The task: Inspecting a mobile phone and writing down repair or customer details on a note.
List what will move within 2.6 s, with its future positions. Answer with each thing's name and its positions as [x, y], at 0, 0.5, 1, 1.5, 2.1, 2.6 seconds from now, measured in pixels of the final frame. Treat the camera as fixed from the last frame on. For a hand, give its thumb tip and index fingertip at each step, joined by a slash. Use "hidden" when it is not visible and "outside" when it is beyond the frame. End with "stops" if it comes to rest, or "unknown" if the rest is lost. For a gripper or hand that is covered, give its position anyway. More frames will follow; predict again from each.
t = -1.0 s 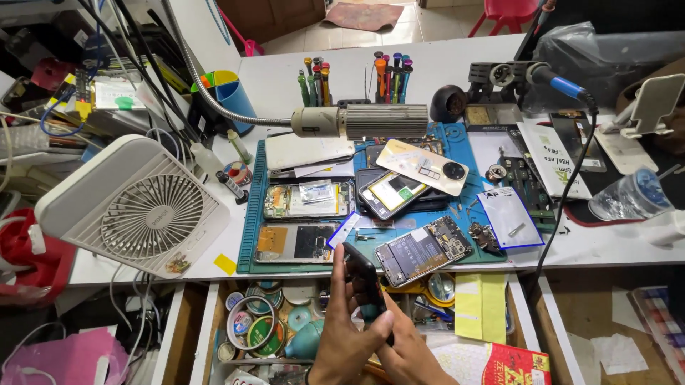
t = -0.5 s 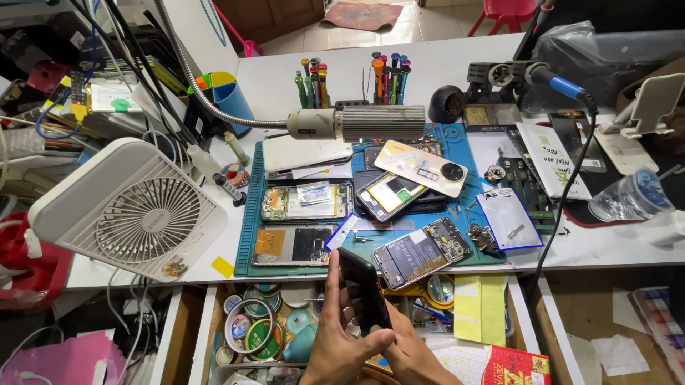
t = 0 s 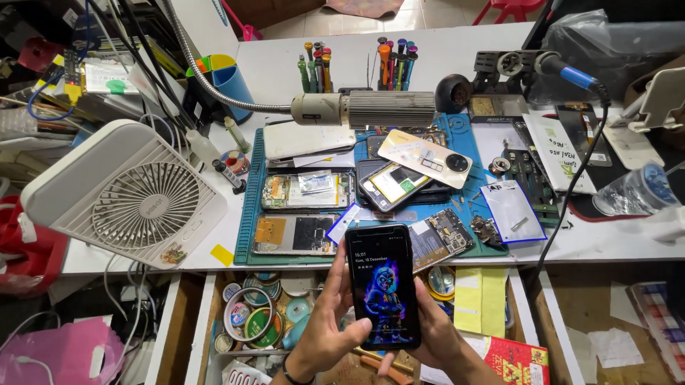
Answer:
left hand: [370, 316]/[344, 240] [335, 283]/[342, 250] [368, 303]/[344, 244] [369, 304]/[341, 247] [340, 292]/[328, 238] [368, 313]/[339, 244]
right hand: [417, 281]/[366, 280] [406, 290]/[364, 293] [413, 280]/[374, 273] stops

